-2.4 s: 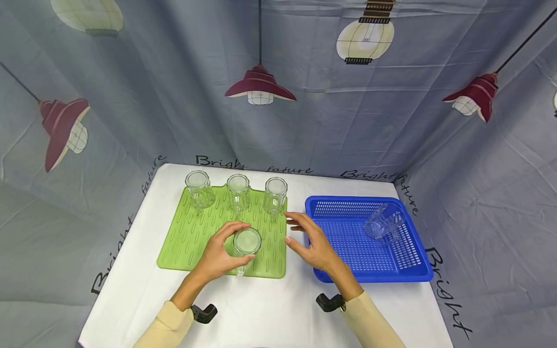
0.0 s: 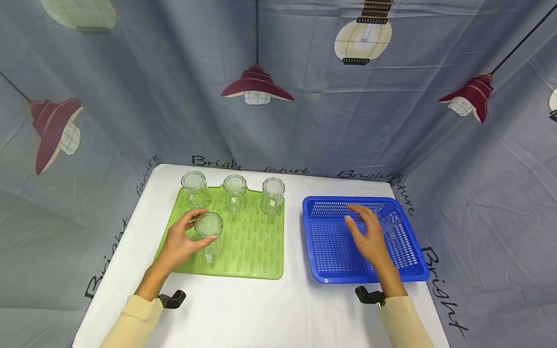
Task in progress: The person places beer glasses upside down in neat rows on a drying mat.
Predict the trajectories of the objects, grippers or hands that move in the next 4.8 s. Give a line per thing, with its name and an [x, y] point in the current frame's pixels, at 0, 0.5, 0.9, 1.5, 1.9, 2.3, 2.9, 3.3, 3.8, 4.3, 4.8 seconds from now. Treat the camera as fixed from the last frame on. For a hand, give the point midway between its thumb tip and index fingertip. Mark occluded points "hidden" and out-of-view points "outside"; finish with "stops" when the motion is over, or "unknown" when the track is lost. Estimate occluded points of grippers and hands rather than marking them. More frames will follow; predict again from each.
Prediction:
clear glass beer mug: [210, 233] [207, 230] [205, 229] [204, 227] stops
left hand: [218, 225] [215, 223] [212, 221] [209, 219] [208, 217] [209, 215] [203, 211] [183, 213] [183, 231] [184, 238] [186, 240]
right hand: [355, 213] [374, 208] [381, 208] [384, 208] [390, 209] [391, 209] [391, 209] [391, 210] stops

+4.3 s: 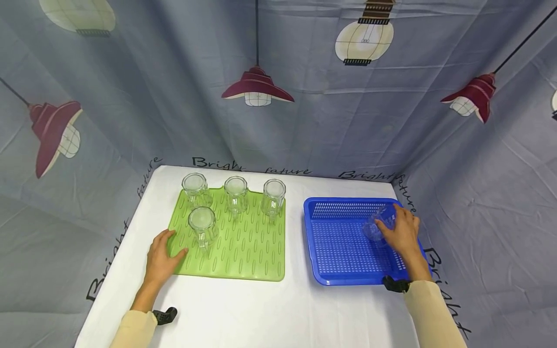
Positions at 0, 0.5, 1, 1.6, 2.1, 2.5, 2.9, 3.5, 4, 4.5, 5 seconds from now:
clear glass beer mug: [379, 223] [380, 224] [380, 223] [376, 223] [373, 222] [370, 220] [366, 219] [362, 218] [357, 216] [354, 215] [349, 214]
right hand: [395, 213] [395, 214] [395, 214] [391, 211] [387, 209] [383, 208] [379, 207] [373, 206] [368, 204] [365, 202] [360, 200]

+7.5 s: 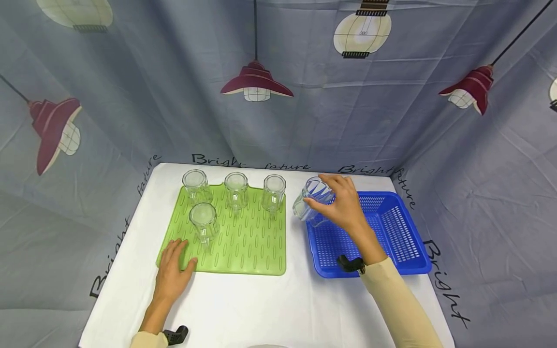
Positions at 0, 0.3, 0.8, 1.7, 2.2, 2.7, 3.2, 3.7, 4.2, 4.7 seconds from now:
clear glass beer mug: [312, 199] [308, 201] [304, 203] [289, 209] [286, 210] [283, 211] [279, 213] [275, 215] stops
left hand: [198, 249] [204, 254] [219, 261] [237, 246] [252, 243] [259, 239] [266, 231] [272, 223] stops
right hand: [320, 188] [315, 190] [309, 193] [294, 198] [290, 200] [286, 200] [283, 202] [280, 203] stops

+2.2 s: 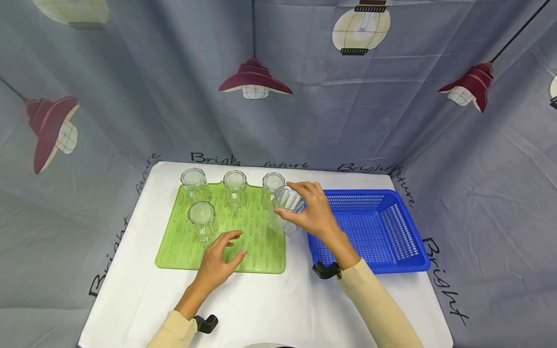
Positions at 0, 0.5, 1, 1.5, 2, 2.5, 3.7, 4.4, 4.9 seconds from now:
clear glass beer mug: [285, 209] [282, 209] [278, 211] [274, 213] [271, 214] [272, 214] [272, 216] [276, 217] [279, 218]
left hand: [251, 242] [258, 237] [265, 229] [271, 222] stops
right hand: [289, 198] [285, 198] [281, 200] [279, 201] [276, 203] [277, 203] [290, 201] [299, 206] [302, 207]

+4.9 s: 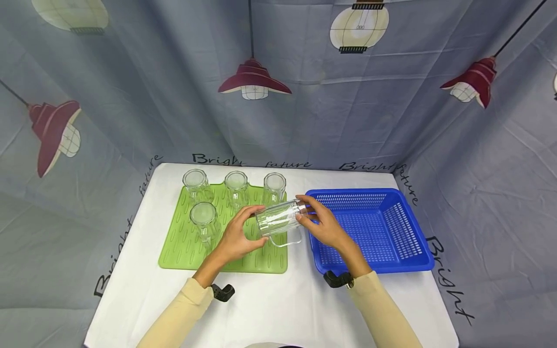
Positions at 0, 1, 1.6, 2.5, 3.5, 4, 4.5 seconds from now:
clear glass beer mug: [280, 217] [277, 219] [263, 225] [267, 224] stops
right hand: [303, 206] [304, 208] [305, 209] [313, 219] [312, 237] stops

